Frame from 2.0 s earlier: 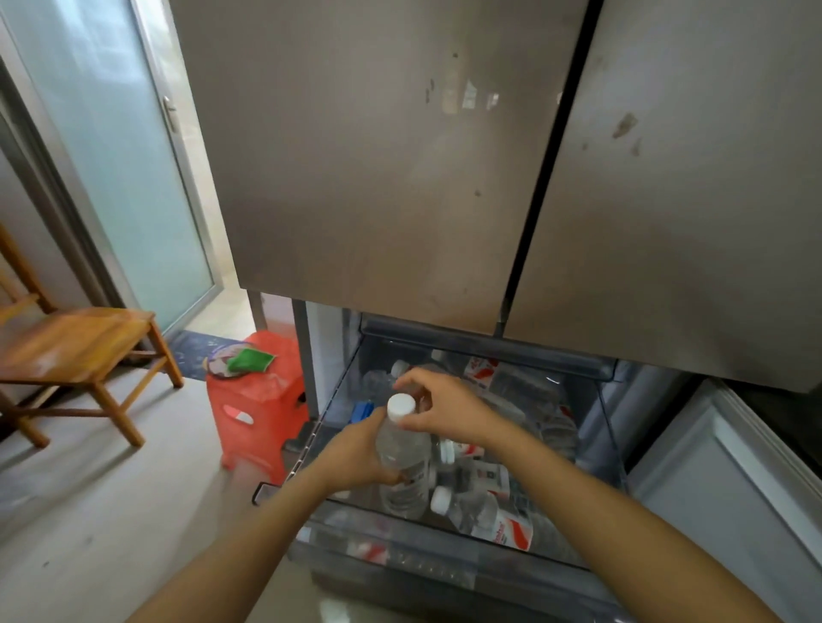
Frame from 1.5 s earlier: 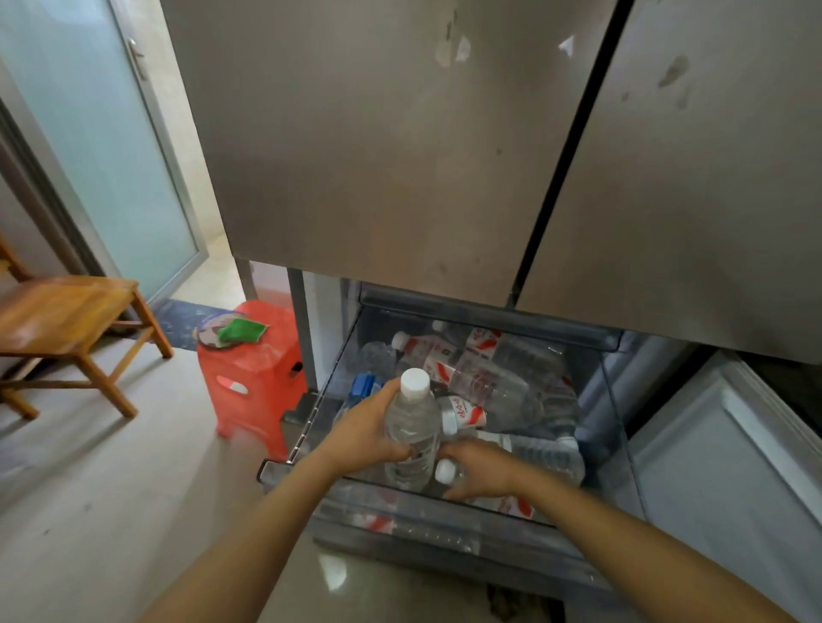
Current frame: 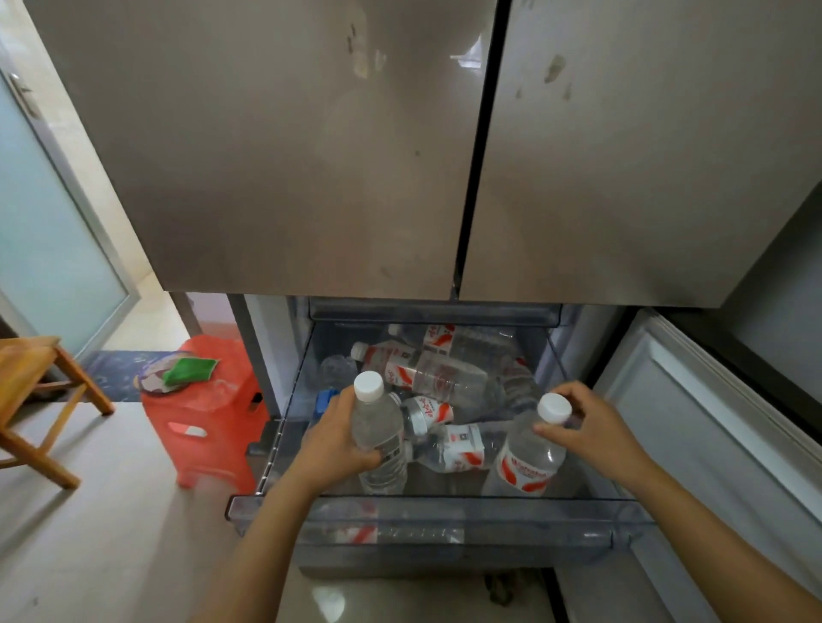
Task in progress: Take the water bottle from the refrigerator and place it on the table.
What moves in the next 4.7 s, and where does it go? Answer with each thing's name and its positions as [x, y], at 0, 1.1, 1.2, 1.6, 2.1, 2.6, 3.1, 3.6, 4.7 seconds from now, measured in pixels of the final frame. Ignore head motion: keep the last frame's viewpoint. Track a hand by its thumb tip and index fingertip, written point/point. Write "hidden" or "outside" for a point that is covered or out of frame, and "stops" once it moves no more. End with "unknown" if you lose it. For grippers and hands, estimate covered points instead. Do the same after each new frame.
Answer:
clear water bottle with red label: [379, 437] [411, 384] [437, 363] [538, 386] [459, 575] hidden hidden hidden hidden
clear water bottle with red label: [528, 456] [579, 398] [612, 369] [686, 442] [612, 483] outside hidden hidden hidden
left hand: [385, 455]/[372, 393] [436, 393]/[419, 326] [463, 371]/[453, 294] [552, 369]/[543, 280] [471, 530]/[396, 444] unknown
right hand: [530, 432]/[543, 406] [567, 386]/[603, 341] [605, 354]/[649, 309] [687, 409]/[740, 365] [636, 464]/[660, 410] outside unknown

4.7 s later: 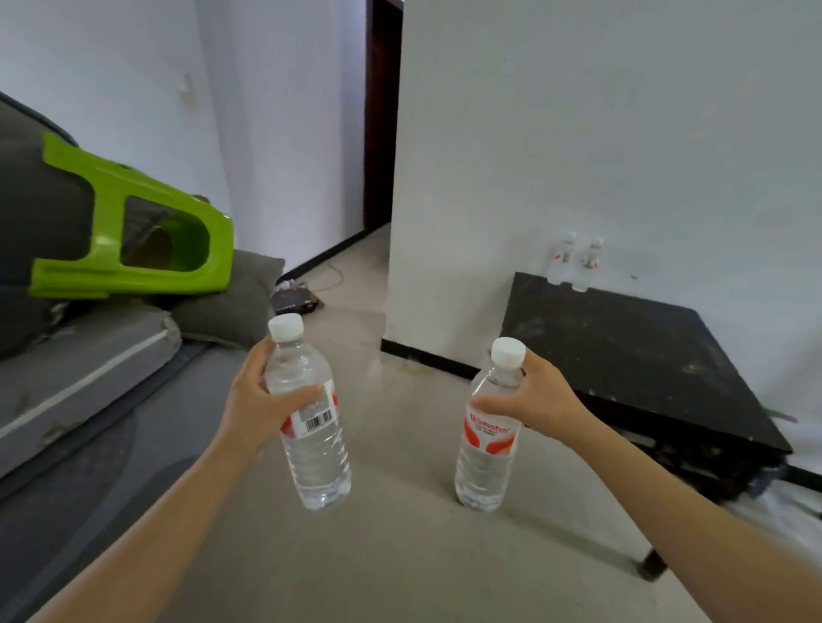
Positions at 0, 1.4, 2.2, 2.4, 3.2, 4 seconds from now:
clear water bottle with red label: [308, 417] [372, 217] [486, 211] [519, 205] [627, 234] [617, 243]
clear water bottle with red label: [491, 428] [424, 228] [517, 219] [539, 221] [614, 243] [617, 248]
left hand: [325, 391]/[297, 341] [376, 207]/[377, 197] [493, 213]/[499, 210] [528, 215]/[535, 214] [635, 251]/[646, 244] [623, 259]/[637, 249]
right hand: [471, 396]/[485, 362] [433, 238]/[445, 231] [528, 241]/[540, 237] [551, 249]/[565, 246] [621, 272]/[642, 273] [622, 277]/[641, 280]

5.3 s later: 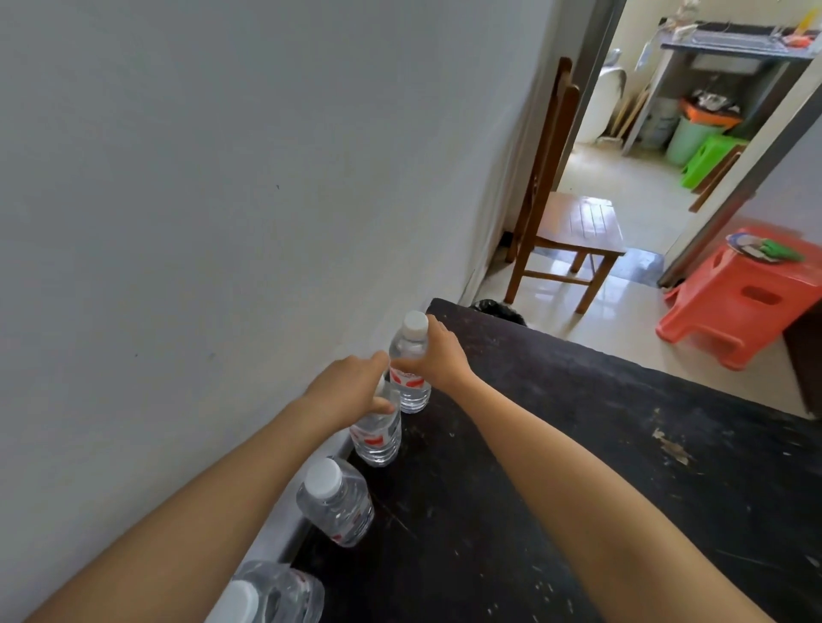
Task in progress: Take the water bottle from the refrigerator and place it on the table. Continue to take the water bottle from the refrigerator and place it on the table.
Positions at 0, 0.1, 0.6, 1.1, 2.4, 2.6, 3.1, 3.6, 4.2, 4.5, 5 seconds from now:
clear water bottle with red label: [375, 426] [375, 429] [371, 525] [371, 525] hidden hidden hidden hidden hidden hidden hidden
clear water bottle with red label: [410, 365] [411, 365] [415, 398] [415, 398] hidden hidden hidden hidden hidden hidden hidden
left hand: [392, 402]/[379, 370] [389, 404]/[375, 371] [440, 408]/[432, 329] [553, 587]/[561, 468] unknown
right hand: [388, 361]/[413, 323] [388, 370]/[426, 314] [554, 447]/[594, 377] outside unknown

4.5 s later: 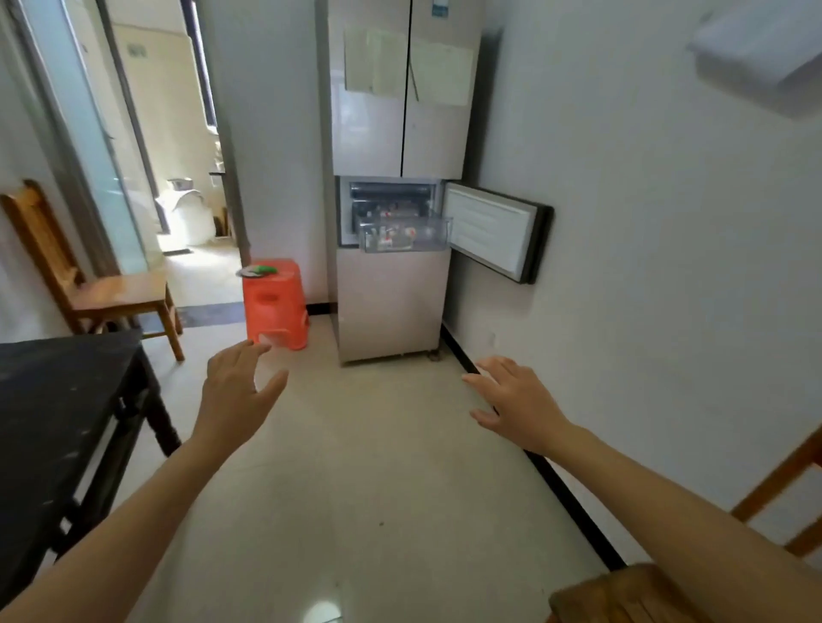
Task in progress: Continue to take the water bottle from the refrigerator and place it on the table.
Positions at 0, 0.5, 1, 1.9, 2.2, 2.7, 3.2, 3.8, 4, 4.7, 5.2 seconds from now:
left hand: [283, 373]/[265, 347] [366, 297]/[355, 282] [379, 247]/[367, 236] [394, 217]/[389, 212] [387, 204]/[382, 200] [378, 213]/[377, 208] [385, 204]/[382, 210] [372, 238]/[364, 231] [370, 239]/[365, 227] [370, 228]/[369, 220] [371, 235]/[355, 232]
right hand: [481, 435]/[473, 392] [493, 338]/[489, 308] [465, 277]/[461, 265] [455, 227]/[455, 219] [439, 207]/[439, 200] [416, 214]/[413, 209] [407, 217]/[404, 213] [395, 217]/[391, 211] stops

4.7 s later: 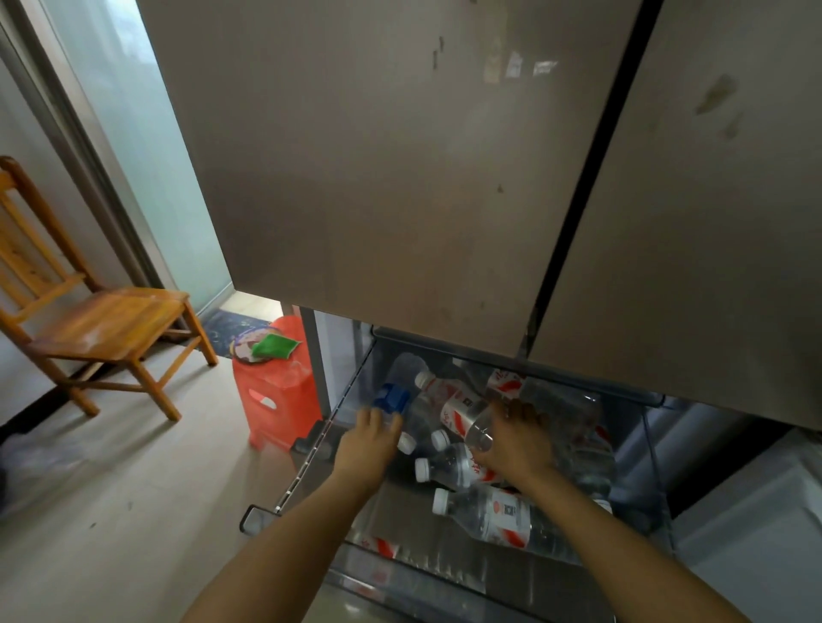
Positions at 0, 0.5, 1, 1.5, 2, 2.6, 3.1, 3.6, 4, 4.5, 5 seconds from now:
clear water bottle with blue label: [393, 397] [392, 398] [393, 397] [384, 410] [358, 474] [359, 479] [341, 484] [343, 471] [379, 424] [370, 453] hidden
clear water bottle with red label: [473, 419] [482, 431] [481, 433] [484, 435] [484, 438] [472, 437] [513, 447] [536, 452] [582, 489] [638, 502] outside
left hand: [375, 453]/[392, 410] [382, 459]/[349, 421] [373, 446]/[355, 430] [347, 412]/[352, 400] [384, 407]/[388, 385] [392, 448]/[388, 426] [367, 475]/[342, 420] [366, 468]/[346, 403] [402, 433]/[370, 337] [386, 426]/[298, 347] unknown
right hand: [469, 445]/[488, 392] [474, 456]/[498, 409] [476, 467]/[502, 415] [476, 466]/[500, 413] [476, 473]/[503, 411] [459, 452]/[468, 390] [483, 466]/[516, 384] [509, 466]/[556, 396] [533, 496]/[596, 426] [584, 530]/[695, 435] outside

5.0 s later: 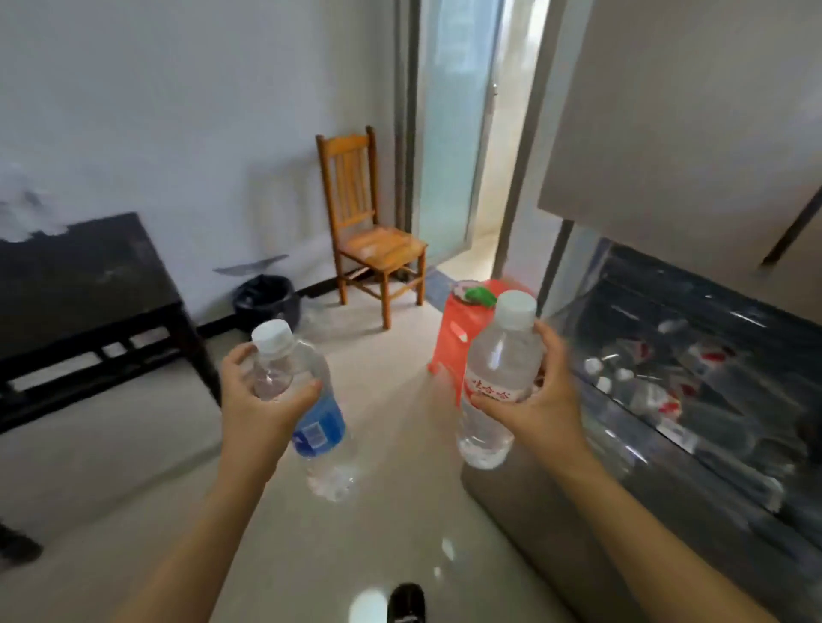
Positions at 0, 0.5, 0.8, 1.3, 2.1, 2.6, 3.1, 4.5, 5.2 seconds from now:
clear water bottle with blue label: [306, 414] outside hidden hidden outside outside outside outside outside
clear water bottle with red label: [498, 383] outside outside outside outside outside outside outside outside
left hand: [325, 380]/[267, 342] outside unknown
right hand: [459, 392]/[518, 319] outside outside outside outside outside outside outside outside

